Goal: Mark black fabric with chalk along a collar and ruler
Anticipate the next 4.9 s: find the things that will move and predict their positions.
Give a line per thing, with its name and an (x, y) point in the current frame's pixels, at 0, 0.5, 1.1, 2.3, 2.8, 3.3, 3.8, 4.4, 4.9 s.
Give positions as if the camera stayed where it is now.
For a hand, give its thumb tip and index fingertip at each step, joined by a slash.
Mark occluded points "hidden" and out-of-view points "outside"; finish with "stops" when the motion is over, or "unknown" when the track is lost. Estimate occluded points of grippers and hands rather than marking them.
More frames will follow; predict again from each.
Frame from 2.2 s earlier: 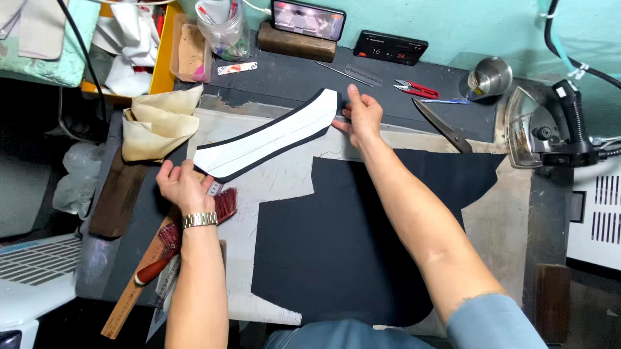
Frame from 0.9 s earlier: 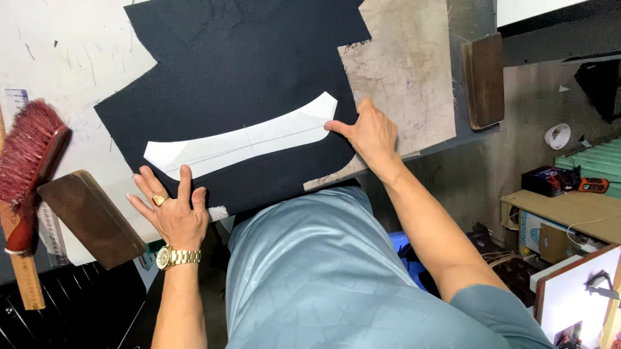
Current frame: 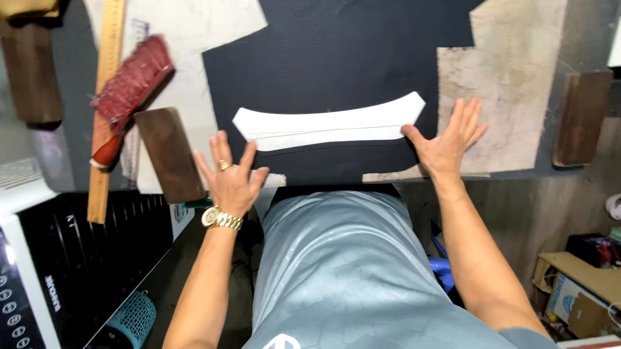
left hand: (266, 166)/(253, 142) (219, 164)/(216, 148) (254, 155)/(249, 135) (252, 155)/(239, 135) (255, 152)/(243, 138) (254, 153)/(246, 137) (256, 151)/(246, 136) stops
right hand: (402, 126)/(460, 99) (430, 119)/(469, 101) (411, 123)/(458, 94) (432, 115)/(453, 97) (426, 116)/(454, 104) (410, 124)/(456, 97) (410, 123)/(452, 98) stops

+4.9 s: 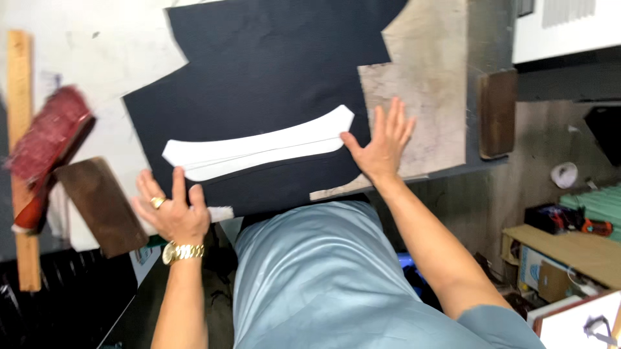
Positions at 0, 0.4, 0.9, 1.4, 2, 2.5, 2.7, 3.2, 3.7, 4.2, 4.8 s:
left hand: (198, 184)/(182, 169) (198, 185)/(182, 168) (197, 185)/(170, 169) (135, 212)/(117, 195) (169, 201)/(161, 185) (147, 212)/(130, 197) (205, 186)/(210, 177) (271, 187)/(275, 173) (261, 181)/(250, 160) (258, 178)/(251, 159) (261, 155)/(250, 129)
right hand: (339, 134)/(377, 109) (340, 133)/(379, 107) (383, 123)/(391, 104) (388, 123)/(393, 105) (392, 127)/(396, 106) (391, 130)/(392, 104) (397, 132)/(396, 106) (405, 137)/(408, 121) (403, 136)/(406, 121) (410, 122)/(414, 114) (417, 99)/(417, 88)

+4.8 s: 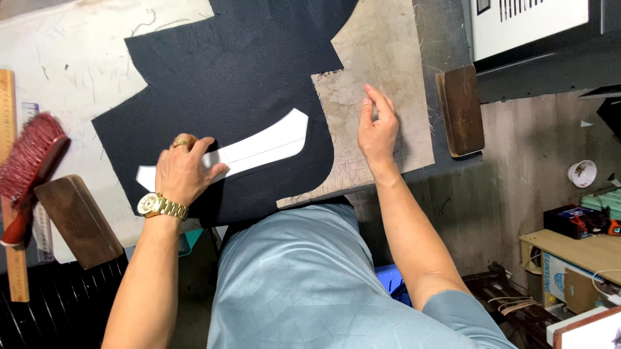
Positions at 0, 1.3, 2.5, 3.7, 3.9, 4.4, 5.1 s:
white collar piece with black border: (231, 159) (19, 46) (19, 46) (19, 46) (19, 46) (19, 46) (137, 104)
large black fabric piece: (233, 97) (219, 79) (182, 61) (235, 133) (227, 140) (227, 108) (227, 108)
left hand: (224, 165)/(211, 141) (308, 127)/(313, 130) (209, 185)/(175, 163) (182, 217)/(158, 198) (174, 178)/(165, 163) (96, 165)/(83, 155) (145, 141)/(131, 126)
right hand: (367, 100)/(366, 89) (281, 161)/(323, 149) (268, 152)/(272, 132) (298, 153)/(308, 128) (293, 127)/(301, 106) (282, 127)/(291, 108) (165, 128)/(188, 114)

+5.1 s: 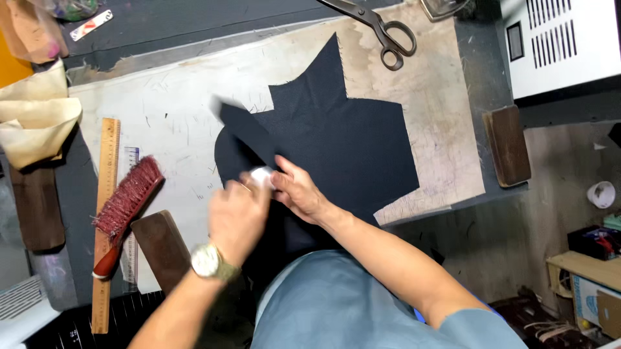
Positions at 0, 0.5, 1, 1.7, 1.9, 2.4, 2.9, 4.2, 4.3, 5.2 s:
white collar piece with black border: (256, 155) (332, 186) (321, 170) (320, 166) (318, 165) (319, 164) stops
left hand: (261, 186)/(253, 174) (288, 213)/(284, 206) (248, 175)/(230, 161) (265, 203)/(252, 185) (266, 202)/(252, 183) (265, 201)/(251, 186) (261, 199)/(247, 184) (255, 199)/(249, 186) (256, 200)/(249, 186) (257, 195)/(248, 179)
right hand: (272, 173)/(275, 157) (356, 154)/(347, 145) (385, 155)/(402, 145) (369, 175)/(378, 157) (369, 173)/(378, 154) (387, 150)/(423, 124) (384, 146)/(419, 122) (388, 144)/(417, 120) (389, 143)/(417, 120) (382, 142)/(411, 120)

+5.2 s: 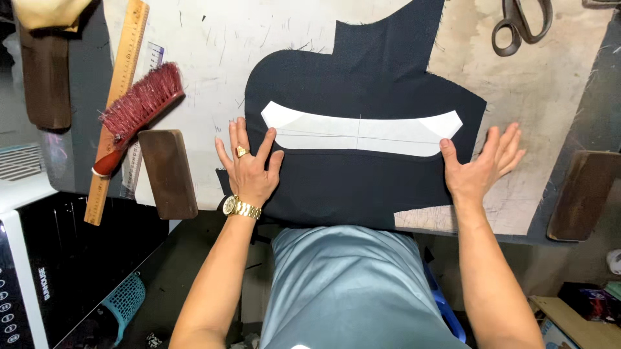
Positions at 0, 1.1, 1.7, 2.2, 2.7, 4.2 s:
white collar piece with black border: (359, 135) (358, 137) (358, 136) (374, 136) stops
dark wooden block: (168, 174) (168, 174) (168, 174) (168, 174) (183, 162) outside
red bristle brush: (139, 109) (139, 109) (139, 109) (139, 109) (169, 113) (114, 49)
clear plastic ruler: (135, 150) (135, 150) (135, 150) (135, 150) (135, 150) (153, 109)
left hand: (279, 149)/(274, 128) (279, 150)/(277, 131) (282, 149)/(276, 131) (199, 166)/(180, 153) (127, 140)/(91, 123) (144, 148)/(134, 140)
right hand: (443, 141)/(488, 126) (445, 144)/(492, 128) (439, 139)/(490, 128) (452, 146)/(486, 133) (163, 183)/(155, 166) outside

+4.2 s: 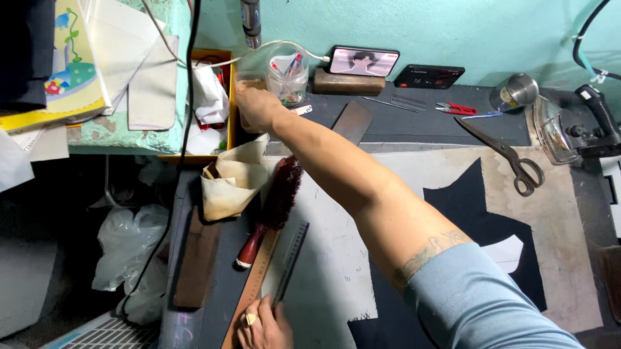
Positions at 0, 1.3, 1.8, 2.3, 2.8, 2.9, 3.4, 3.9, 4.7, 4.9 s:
clear plastic ruler: (290, 267) (509, 218) (513, 216) (513, 215) (514, 215) (516, 216) (509, 231) (507, 231) (439, 235) (373, 305)
pink tailor's chalk: hidden (583, 267) (561, 256) (556, 251) (548, 250) (552, 256) (550, 264) (548, 261) (544, 262) (515, 256)
left hand: (280, 306)/(272, 300) (504, 230)/(519, 226) (509, 227)/(524, 222) (509, 227)/(525, 222) (511, 226)/(525, 222) (512, 228)/(527, 224) (505, 242)/(522, 239) (503, 242)/(520, 238) (425, 235)/(424, 225) (363, 293)/(361, 280)
right hand: (251, 117)/(249, 115) (588, 268)/(580, 265) (565, 256)/(559, 257) (560, 252)/(557, 253) (551, 251)/(550, 255) (556, 259)/(554, 263) (553, 267)/(551, 269) (553, 263)/(550, 265) (552, 266)/(548, 266) (519, 255)/(520, 258)

